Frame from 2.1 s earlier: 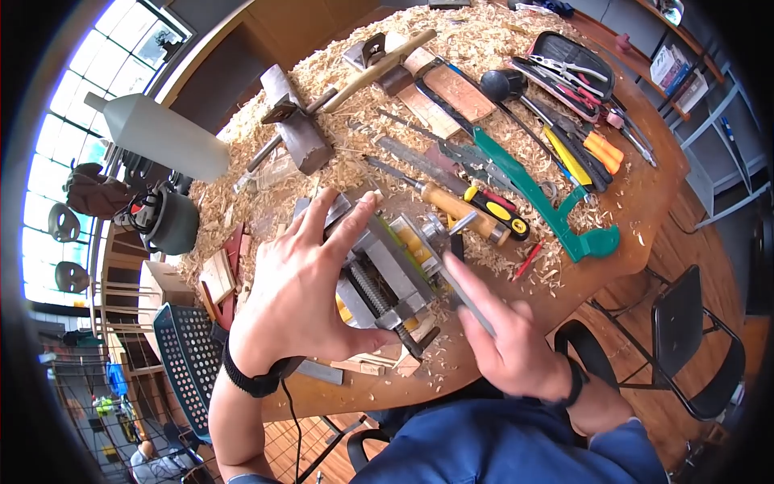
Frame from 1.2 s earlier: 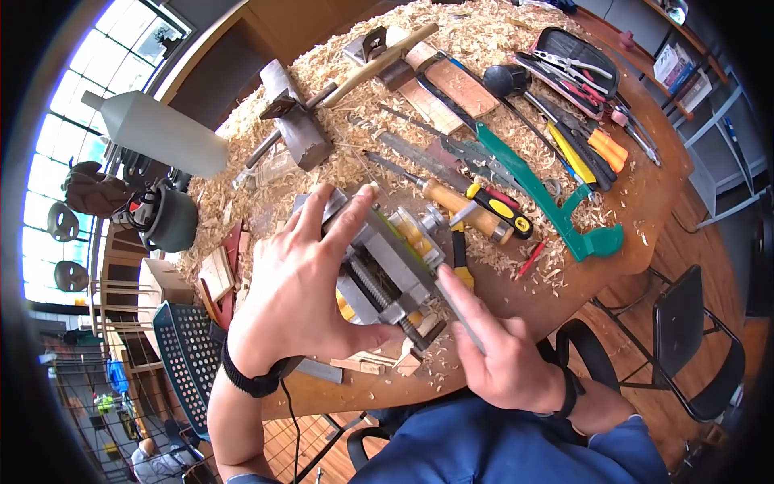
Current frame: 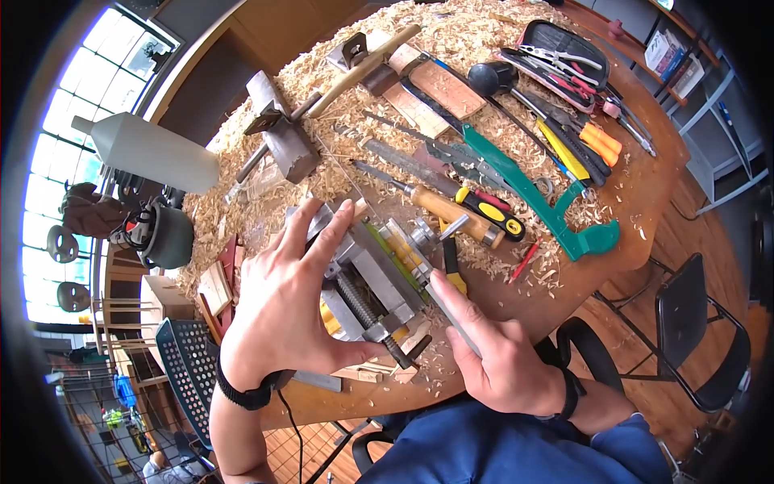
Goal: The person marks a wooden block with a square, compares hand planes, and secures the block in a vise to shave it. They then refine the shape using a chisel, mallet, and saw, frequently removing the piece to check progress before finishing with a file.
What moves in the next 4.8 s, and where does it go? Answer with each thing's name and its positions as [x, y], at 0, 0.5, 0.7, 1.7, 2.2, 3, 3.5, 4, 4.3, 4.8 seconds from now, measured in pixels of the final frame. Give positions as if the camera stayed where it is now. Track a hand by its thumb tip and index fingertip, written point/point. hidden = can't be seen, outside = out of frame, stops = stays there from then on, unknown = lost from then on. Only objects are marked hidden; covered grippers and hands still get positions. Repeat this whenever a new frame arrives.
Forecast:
flat metal file with grey handle: [423, 281] [414, 268] [420, 273] [432, 294] [429, 290] [414, 267] [434, 280] [416, 281] [433, 268] [407, 256]
left hand: [368, 344]/[346, 205] [367, 345]/[348, 207] [366, 345]/[346, 206] [365, 346]/[345, 207] [370, 339]/[349, 204] [363, 338]/[345, 203] [361, 336]/[344, 202] [361, 333]/[341, 201] stops
right hand: [449, 331]/[441, 264] [443, 330]/[434, 260] [449, 329]/[440, 263] [455, 347]/[456, 279] [460, 346]/[453, 278] [442, 324]/[435, 256] [468, 326]/[456, 259] [446, 338]/[437, 268] [472, 326]/[453, 262] [437, 310]/[426, 240]

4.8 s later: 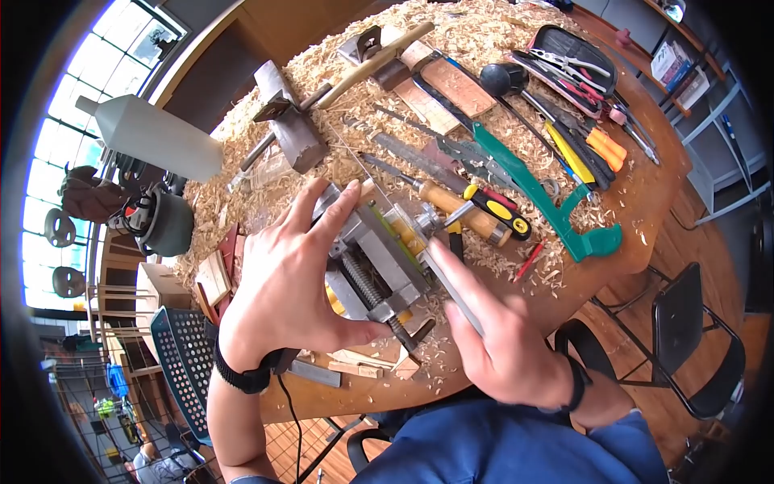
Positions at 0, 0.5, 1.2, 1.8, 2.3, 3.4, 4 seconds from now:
flat metal file with grey handle: [420, 248] [428, 261] [404, 213] [398, 207] [410, 227] [437, 264] [434, 260]
right hand: [447, 304]/[440, 233] [453, 326]/[454, 251] [431, 274]/[424, 202] [423, 267]/[418, 195] [440, 291]/[436, 218] [468, 328]/[461, 260] [461, 321]/[456, 254]

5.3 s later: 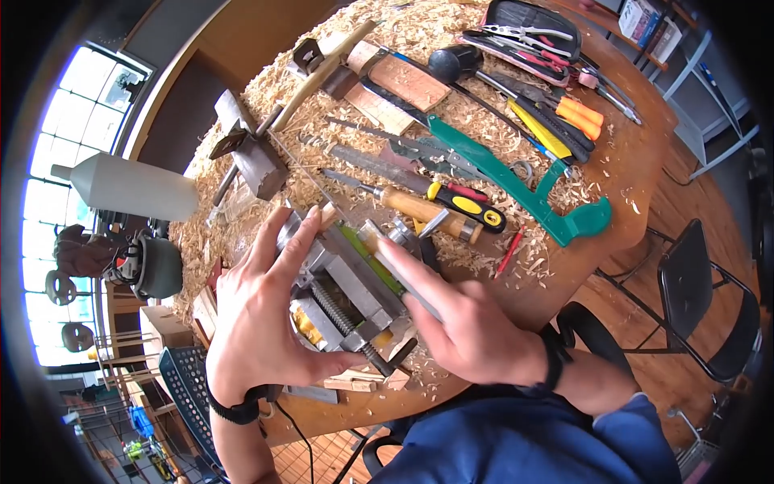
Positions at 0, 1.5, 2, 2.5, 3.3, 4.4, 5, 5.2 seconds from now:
flat metal file with grey handle: [370, 247] [386, 260] [359, 231] [367, 242] [378, 253] [372, 248] [400, 276] [356, 222]
left hand: [349, 356]/[312, 217] [345, 347]/[312, 209] [348, 347]/[306, 211] [349, 347]/[314, 208] [352, 348]/[310, 210] [349, 348]/[314, 212] [348, 340]/[319, 201] [348, 341]/[317, 203]
right hand: [410, 304]/[392, 231] [434, 321]/[413, 256] [400, 287]/[378, 216] [412, 306]/[389, 232] [423, 314]/[403, 247] [414, 315]/[393, 249] [440, 333]/[420, 265] [393, 278]/[372, 209]

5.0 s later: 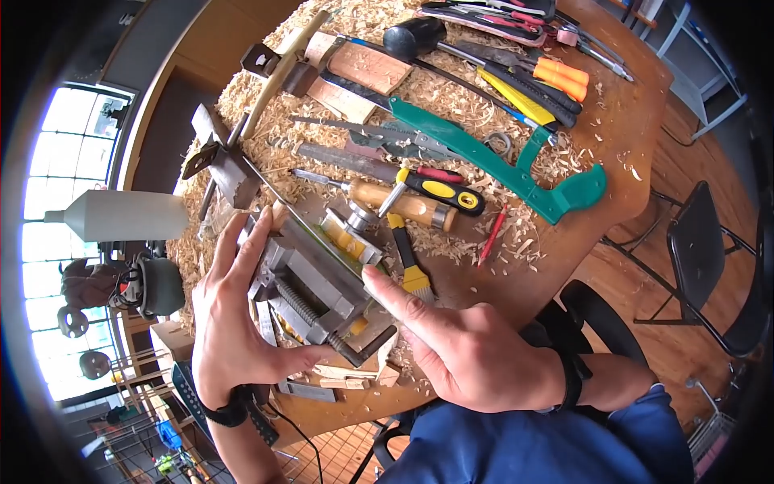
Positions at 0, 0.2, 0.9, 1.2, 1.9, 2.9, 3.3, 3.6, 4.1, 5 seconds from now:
flat metal file with grey handle: [358, 278] [309, 227] [337, 262] [333, 258] [338, 264] [348, 270] [325, 244] [317, 234] [349, 266] [303, 218]
right hand: [410, 334]/[375, 266] [355, 280]/[323, 211] [380, 306]/[349, 240] [382, 310]/[347, 243] [391, 315]/[360, 249] [395, 320]/[362, 257] [374, 305]/[347, 232] [369, 292]/[337, 229] [397, 317]/[361, 253] [347, 274]/[321, 200]

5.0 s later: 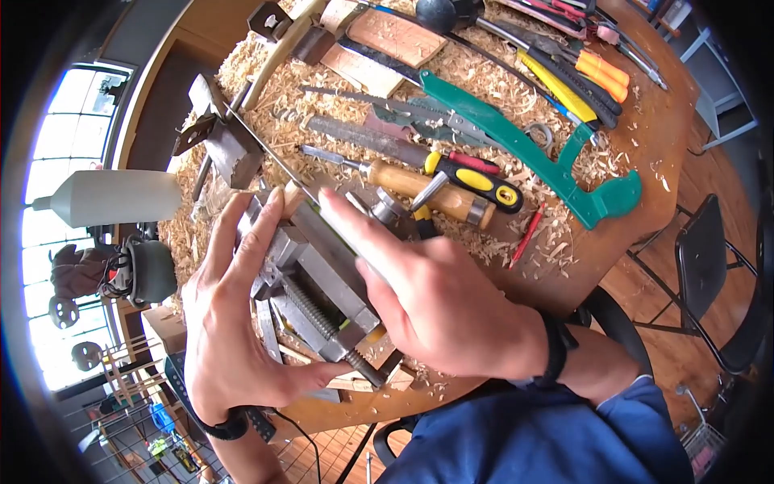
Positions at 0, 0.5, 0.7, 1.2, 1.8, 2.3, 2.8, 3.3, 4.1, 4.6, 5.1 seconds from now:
flat metal file with grey handle: [319, 207] [381, 279] [328, 214] [343, 234] [379, 275] [321, 207] [383, 276] [384, 217] [399, 146] [343, 136] [343, 136]
metal vise with green and yellow base: [317, 273] [323, 274] [319, 276] [322, 274] [323, 275] [321, 277] [324, 276] [335, 276] [317, 309] [281, 329] [256, 363]
small carved wooden piece: [291, 196] [293, 197] [292, 196] [292, 197] [293, 196] [293, 196] [294, 197] [298, 195] [286, 266] [288, 264] [295, 256]
left hand: [351, 363]/[270, 200] [349, 362]/[269, 200] [346, 364]/[267, 203] [351, 365]/[269, 200] [350, 366]/[272, 203] [350, 365]/[271, 200] [354, 364]/[269, 200] [348, 364]/[272, 200] [310, 404]/[269, 290] [335, 430]/[294, 374] [291, 419]/[283, 418]
right hand: [370, 277]/[343, 186] [445, 339]/[411, 271] [388, 286]/[352, 212] [405, 310]/[373, 234] [431, 330]/[399, 252] [388, 293]/[355, 212] [433, 329]/[398, 254] [457, 301]/[433, 217] [441, 175]/[419, 149] [314, 263]/[326, 257] [350, 251]/[337, 233]

